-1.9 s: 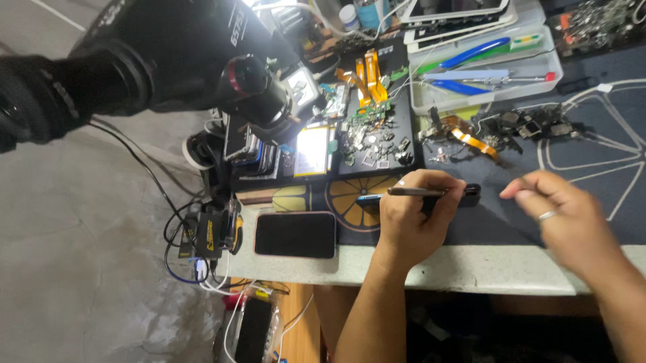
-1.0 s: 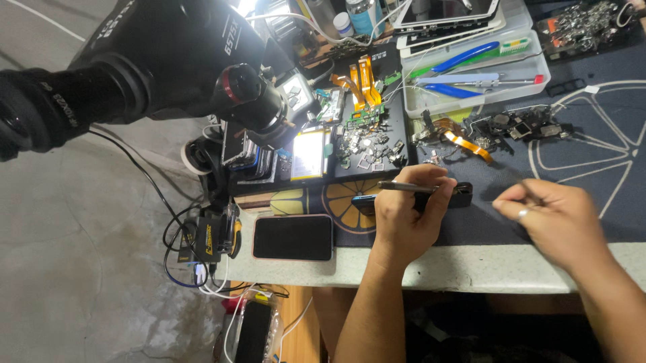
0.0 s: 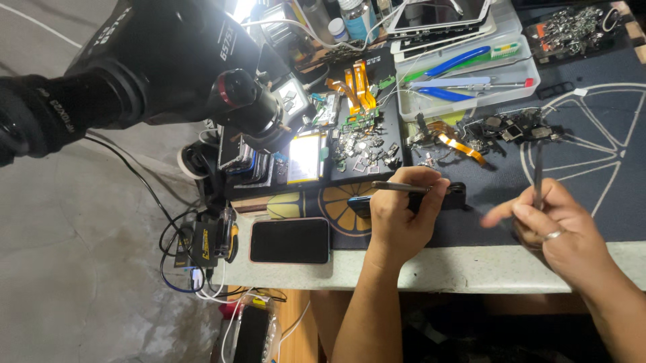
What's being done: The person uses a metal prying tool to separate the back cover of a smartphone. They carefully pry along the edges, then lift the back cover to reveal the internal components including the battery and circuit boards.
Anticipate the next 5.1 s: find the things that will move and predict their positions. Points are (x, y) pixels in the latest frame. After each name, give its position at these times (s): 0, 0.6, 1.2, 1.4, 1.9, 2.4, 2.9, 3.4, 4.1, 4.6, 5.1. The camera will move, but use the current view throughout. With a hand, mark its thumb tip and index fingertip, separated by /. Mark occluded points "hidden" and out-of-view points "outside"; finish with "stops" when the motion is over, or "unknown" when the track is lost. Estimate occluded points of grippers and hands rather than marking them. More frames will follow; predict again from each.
dark blue smartphone: (408, 200) (409, 199) (409, 199) (410, 198) (410, 199) (410, 202) (411, 200) (418, 201) (434, 199) (469, 189) (494, 190)
craft knife with ribbed metal handle: (407, 188) (410, 186) (408, 186) (408, 184) (409, 187) (407, 188) (404, 186) (403, 191) (347, 196) (372, 197) (382, 194)
thin flat metal prying tool: (538, 187) (466, 184) (489, 190) (508, 218) (496, 309) (584, 196) (565, 228) (548, 262) (509, 252) (550, 243) (503, 242)
left hand: (445, 181)/(434, 176) (448, 181)/(437, 175) (447, 181)/(436, 176) (447, 181)/(436, 175) (448, 182)/(437, 177) (445, 186)/(431, 174) (442, 185)/(425, 170) (437, 188)/(424, 172) (359, 194)/(342, 177) (393, 192)/(379, 176) (405, 188)/(390, 173)
right hand: (521, 203)/(523, 208) (483, 210)/(468, 195) (493, 216)/(489, 213) (500, 236)/(503, 232) (506, 312)/(505, 300) (601, 176)/(525, 201) (493, 190)/(481, 183) (469, 228)/(474, 209) (452, 218)/(456, 201) (496, 198)/(510, 192) (465, 210)/(482, 197)

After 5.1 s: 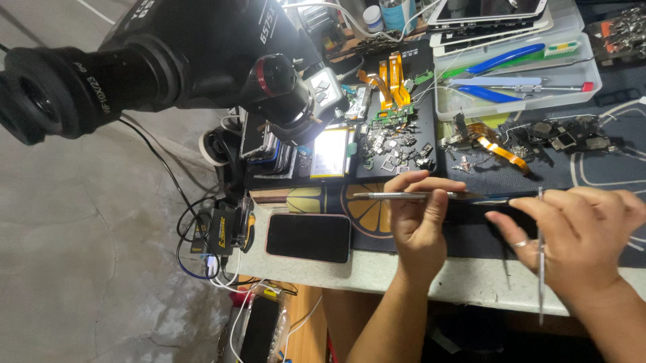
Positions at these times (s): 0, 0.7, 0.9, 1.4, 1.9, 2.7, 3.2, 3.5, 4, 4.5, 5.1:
dark blue smartphone: (535, 200) (537, 207) (538, 207) (538, 209) (537, 214) stops
craft knife with ribbed metal handle: (414, 196) (422, 209) (429, 212) (428, 209) (414, 225) (421, 222) (433, 227) (424, 223) (410, 233) (408, 230) (407, 228)
thin flat metal prying tool: (541, 256) (540, 261) (541, 262) (544, 264) (546, 273) (542, 276) stops
left hand: (439, 191)/(424, 174) (447, 206)/(430, 188) (456, 208)/(438, 190) (458, 208)/(443, 204) (444, 222)/(430, 216) (449, 222)/(433, 216) (466, 228)/(448, 221) (451, 219)/(435, 213) (435, 231)/(421, 224) stops
right hand: (499, 218)/(521, 206) (490, 223)/(518, 215) (491, 223)/(521, 213) (496, 224)/(526, 218) (501, 233)/(532, 226) (499, 235)/(527, 229) (495, 233)/(527, 229) (498, 233)/(530, 228) (492, 238)/(526, 230) stops

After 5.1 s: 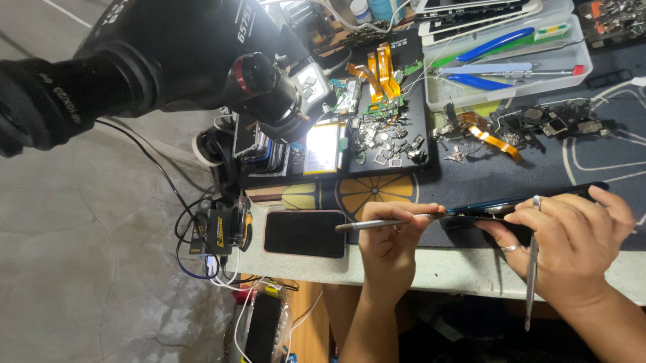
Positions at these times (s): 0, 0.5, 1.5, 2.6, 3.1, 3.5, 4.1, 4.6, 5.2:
dark blue smartphone: (525, 204) (526, 203) (526, 205) (554, 202) stops
craft knife with ribbed metal handle: (396, 221) (411, 214) (405, 229) (400, 209) (401, 219) (417, 215) (417, 211) (400, 218) (413, 210)
thin flat metal prying tool: (532, 263) (532, 264) (527, 265) (516, 255) (515, 253) (516, 255) stops
left hand: (422, 220)/(408, 214) (431, 214)/(414, 209) (419, 223)/(405, 222) (414, 208)/(396, 195) (428, 215)/(398, 188) (445, 215)/(419, 187) (436, 208)/(416, 204) (424, 217)/(401, 207) (442, 211)/(418, 201)

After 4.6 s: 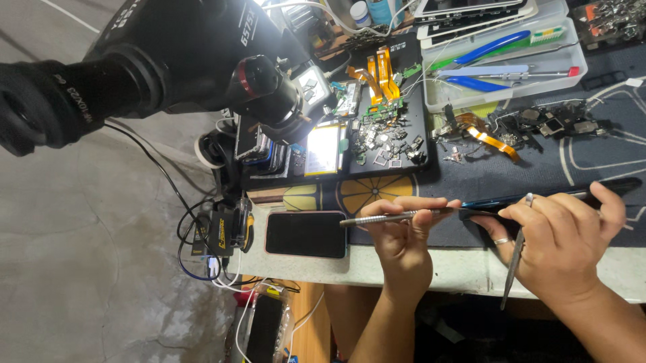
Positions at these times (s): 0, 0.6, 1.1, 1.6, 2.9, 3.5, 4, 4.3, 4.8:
craft knife with ribbed metal handle: (400, 216) (412, 208) (404, 202) (404, 212) (365, 206) (438, 203) (427, 214) (427, 214) (410, 191)
thin flat metal prying tool: (516, 252) (517, 254) (515, 253) (516, 253) (511, 249) (513, 252) (501, 248) (409, 216) (374, 194)
left hand: (423, 214)/(400, 205) (440, 208)/(417, 199) (430, 199)/(409, 193) (432, 212)/(410, 202) (395, 206)/(385, 191) (426, 211)/(431, 204) (492, 282)/(489, 277) (405, 245)/(416, 231) (386, 198)/(387, 188)
right hand: (481, 220)/(513, 212) (482, 221)/(513, 212) (481, 221)/(512, 212) (482, 221)/(511, 212) (475, 221)/(510, 210) (477, 220)/(509, 211) (483, 217)/(502, 204) stops

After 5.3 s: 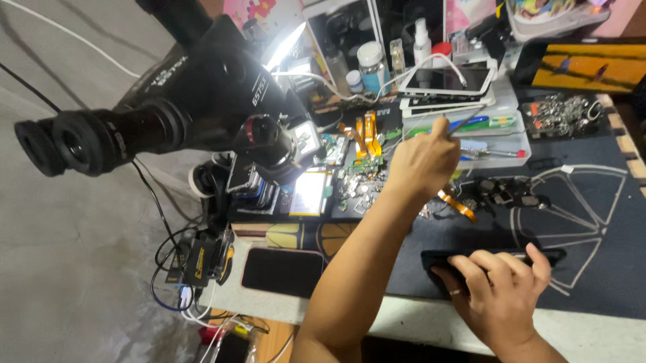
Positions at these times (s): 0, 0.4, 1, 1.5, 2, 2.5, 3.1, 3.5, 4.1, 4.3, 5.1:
dark blue smartphone: (494, 259) (490, 257) (484, 253) stops
craft knife with ribbed metal handle: (462, 124) (453, 140) (440, 162) stops
thin flat metal prying tool: (436, 141) (377, 193) (363, 232) (367, 236) (372, 237) (376, 230) (381, 233) (367, 239) (369, 237) (374, 234) (366, 239)
left hand: (454, 146)/(447, 150) (374, 207)/(376, 188) (370, 231)/(368, 226) (385, 236)/(375, 231) (392, 240)/(381, 234) (393, 229)/(383, 226) (397, 230)/(385, 225) (387, 240)/(376, 234) (390, 239)/(378, 233) (389, 235)/(377, 229) (388, 241)/(375, 237)
right hand: (439, 266)/(456, 260) (437, 268)/(451, 259) (429, 266)/(450, 258) (428, 264)/(451, 257) (431, 266)/(451, 257) (426, 266)/(436, 256) (420, 274)/(435, 257) (421, 262)/(436, 254) (418, 263)/(439, 256) stops

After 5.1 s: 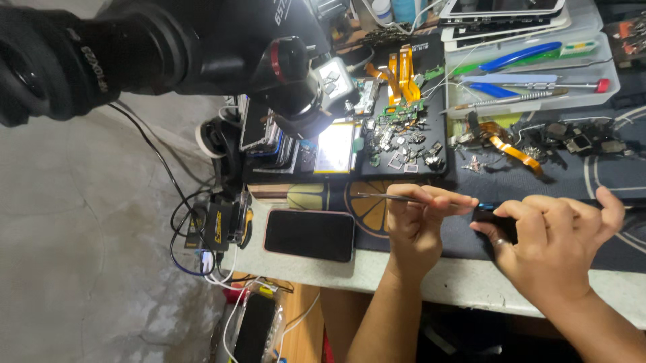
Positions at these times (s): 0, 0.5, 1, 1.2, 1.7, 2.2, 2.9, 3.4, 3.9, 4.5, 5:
thin flat metal prying tool: (416, 200) (416, 203) (422, 200) (424, 201) (424, 195) (427, 186) (423, 214) (420, 212) (420, 210) (423, 205) (426, 198)
left hand: (444, 201)/(428, 197) (448, 203)/(433, 199) (450, 202)/(434, 196) (452, 203)/(436, 197) (453, 198)/(436, 192) (453, 189)/(437, 186) (447, 213)/(434, 207) (442, 210)/(427, 207) (445, 209)/(427, 207) (448, 203)/(430, 199) (448, 198)/(433, 193)
right hand: (476, 223)/(507, 216) (478, 221)/(506, 215) (478, 222)/(506, 215) (478, 221)/(506, 216) (480, 221)/(506, 216) (482, 221)/(507, 218) (480, 222)/(509, 219) (482, 226)/(507, 219) (485, 228)/(506, 222) (483, 228)/(498, 223) (491, 227)/(501, 230)

